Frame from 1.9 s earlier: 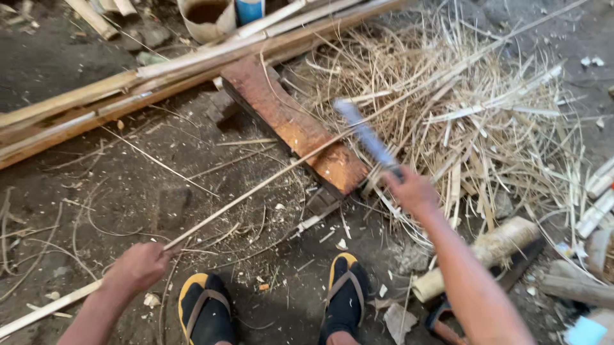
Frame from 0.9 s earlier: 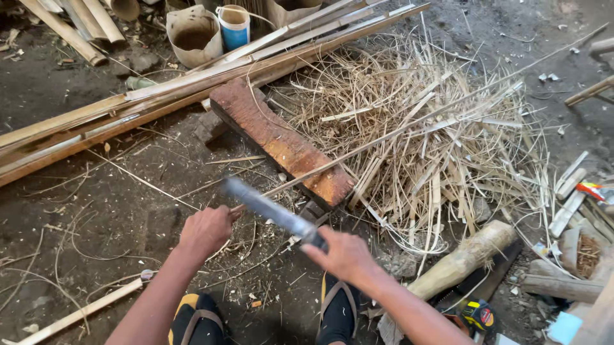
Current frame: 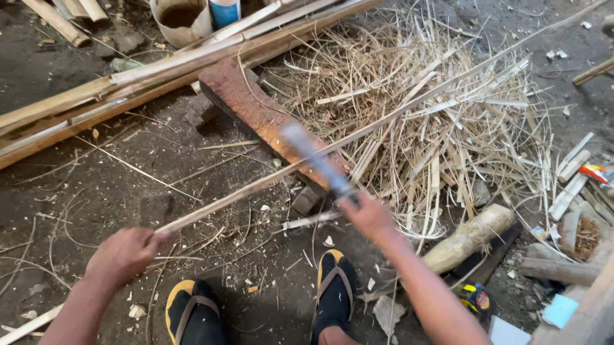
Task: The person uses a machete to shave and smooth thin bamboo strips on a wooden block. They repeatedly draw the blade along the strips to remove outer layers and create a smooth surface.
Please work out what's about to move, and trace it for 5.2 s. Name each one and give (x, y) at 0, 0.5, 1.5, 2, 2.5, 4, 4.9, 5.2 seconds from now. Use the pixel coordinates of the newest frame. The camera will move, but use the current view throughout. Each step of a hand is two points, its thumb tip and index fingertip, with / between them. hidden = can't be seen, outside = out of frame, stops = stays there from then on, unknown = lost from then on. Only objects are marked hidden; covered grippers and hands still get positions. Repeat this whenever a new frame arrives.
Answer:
machete: (321, 166) (279, 198) (296, 185) (287, 194) (355, 143) (359, 148) (316, 179) (287, 217)
long thin bamboo strip: (302, 164) (301, 171) (292, 168) (291, 166) (306, 155) (291, 176) (300, 178) (299, 182)
left hand: (168, 233)/(155, 253) (218, 216)/(216, 219) (193, 226)/(189, 228) (179, 229)/(164, 240) (219, 202)/(212, 212) (202, 235)/(196, 242) (245, 224)/(239, 235) (216, 242)/(210, 252)
right hand: (340, 208)/(354, 205) (305, 233)/(319, 225) (324, 221)/(335, 211) (321, 220)/(335, 214) (365, 174)/(377, 180) (368, 179)/(381, 184) (343, 209)/(356, 204) (331, 219)/(343, 205)

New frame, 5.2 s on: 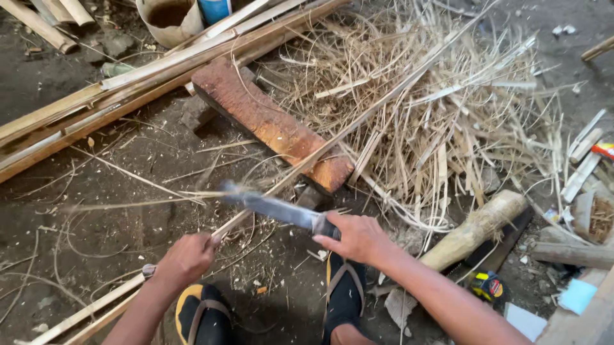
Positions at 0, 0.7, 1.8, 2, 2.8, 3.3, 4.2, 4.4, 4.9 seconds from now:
machete: (281, 211) (299, 169) (309, 164) (320, 153) (272, 206) (319, 146) (317, 145) (292, 166) (359, 139)
long thin bamboo strip: (293, 173) (276, 174) (279, 164) (283, 154) (292, 156) (283, 149) (282, 148) (284, 151) (288, 154)
left hand: (210, 239)/(204, 249) (236, 210)/(231, 214) (217, 208)/(206, 209) (233, 204)/(227, 210) (210, 220)/(205, 224) (160, 245)/(153, 251) (200, 211)/(195, 224) (190, 212)/(177, 233) (208, 214)/(193, 209)
right hand: (326, 211)/(339, 196) (311, 219)/(325, 209) (342, 203)/(358, 190) (333, 203)/(348, 197) (322, 211)/(338, 202) (353, 188)/(365, 186) (331, 188)/(349, 188) (324, 194)/(341, 190) (369, 174)/(382, 178)

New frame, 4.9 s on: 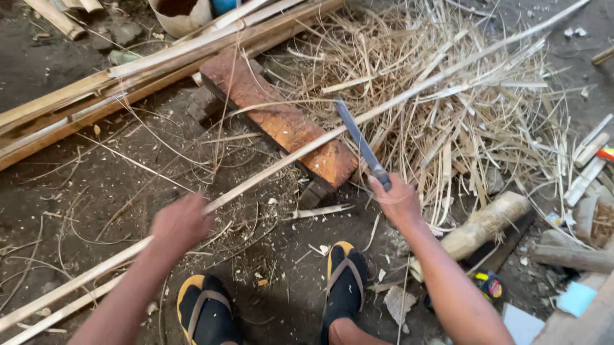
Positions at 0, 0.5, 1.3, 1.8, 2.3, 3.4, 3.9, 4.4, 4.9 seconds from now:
machete: (364, 145) (331, 150) (273, 203) (318, 166) (269, 193) (353, 145) (283, 195) (365, 146) (400, 125)
left hand: (213, 215)/(198, 209) (253, 187)/(247, 193) (218, 207)/(211, 217) (161, 233)/(159, 239) (228, 201)/(221, 211) (207, 222)/(191, 231) (241, 199)/(242, 200) (205, 218)/(200, 225) (181, 230)/(170, 242)
right hand: (373, 179)/(385, 184) (341, 198)/(356, 194) (319, 229)/(333, 221) (355, 195)/(367, 190) (305, 225)/(321, 215) (367, 179)/(381, 184) (315, 222)/(330, 218) (363, 187)/(373, 195) (395, 165)/(405, 177)

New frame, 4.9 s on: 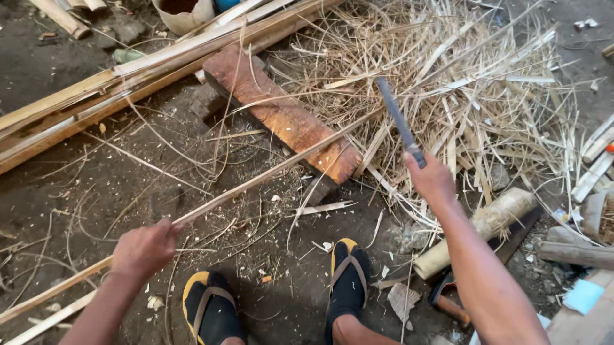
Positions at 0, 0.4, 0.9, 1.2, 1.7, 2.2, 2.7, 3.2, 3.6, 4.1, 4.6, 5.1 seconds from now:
machete: (401, 123) (293, 169) (300, 179) (278, 197) (275, 195) (361, 132) (321, 161) (287, 188) (292, 179) (309, 164) (308, 172) (381, 128)
long thin bamboo strip: (293, 160) (282, 161) (283, 167) (281, 163) (283, 160) (295, 151) (296, 167) (283, 163) (285, 160) (284, 166) (279, 170) (287, 164)
left hand: (181, 228)/(171, 239) (244, 196)/(241, 190) (230, 205)/(226, 204) (222, 204)/(216, 209) (200, 216)/(195, 217) (249, 175)/(243, 190) (264, 190)/(262, 190) (216, 216)/(210, 217) (212, 208)/(201, 221) (215, 215)/(207, 222) (211, 217)/(204, 222) (160, 246)/(145, 254)
right hand: (395, 163)/(406, 175) (317, 218)/(330, 212) (331, 212)/(347, 206) (325, 219)/(338, 210) (326, 211)/(343, 203) (368, 171)/(382, 176) (338, 196)/(354, 194) (336, 203)/(351, 195) (331, 212)/(346, 204) (333, 199)/(348, 197) (336, 208)/(353, 206) (383, 167)/(392, 168)

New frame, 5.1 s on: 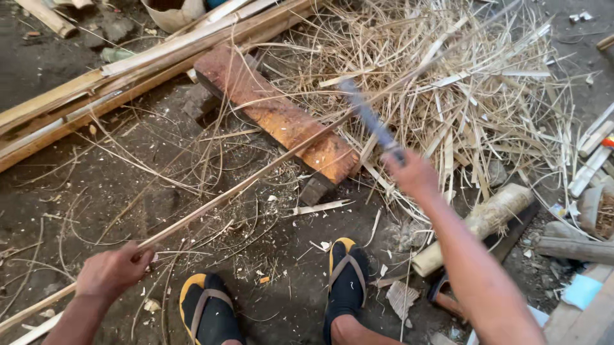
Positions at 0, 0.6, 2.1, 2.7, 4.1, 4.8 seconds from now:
machete: (373, 123) (294, 160) (268, 195) (360, 136) (369, 132) (305, 173)
left hand: (154, 248)/(139, 256) (227, 194)/(228, 196) (214, 204)/(212, 212) (146, 244)/(138, 253) (183, 226)/(177, 228) (172, 233)/(164, 239)
right hand: (376, 162)/(386, 163) (315, 210)/(334, 203) (314, 213)/(328, 205) (361, 176)/(376, 175) (378, 168)/(391, 177) (348, 194)/(360, 186)

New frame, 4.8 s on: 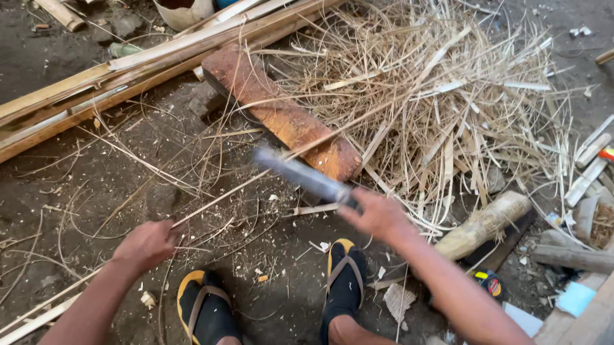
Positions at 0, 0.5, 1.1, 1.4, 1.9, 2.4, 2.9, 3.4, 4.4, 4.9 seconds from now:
machete: (307, 178) (297, 175) (317, 160) (305, 162) (268, 200) (345, 140) (361, 126) (351, 133) (271, 205) (286, 197)
long thin bamboo strip: (283, 160) (272, 173) (265, 171) (258, 175) (255, 181) (248, 185) (252, 177) (251, 175) (257, 194) (253, 184)
left hand: (176, 231)/(168, 237) (232, 207)/(219, 216) (197, 219)/(187, 238) (190, 226)/(182, 235) (216, 209)/(211, 212) (182, 231)/(174, 233) (151, 246)/(137, 255) (132, 246)/(111, 260) (221, 214)/(204, 232) (175, 232)/(158, 249)
right hand: (348, 199)/(360, 193) (320, 218)/(336, 217) (343, 198)/(355, 192) (329, 196)/(344, 194) (308, 223)/(323, 212) (345, 182)/(360, 181) (360, 168)/(376, 171) (362, 168)/(377, 170) (310, 220)/(325, 206) (330, 213)/(345, 202)

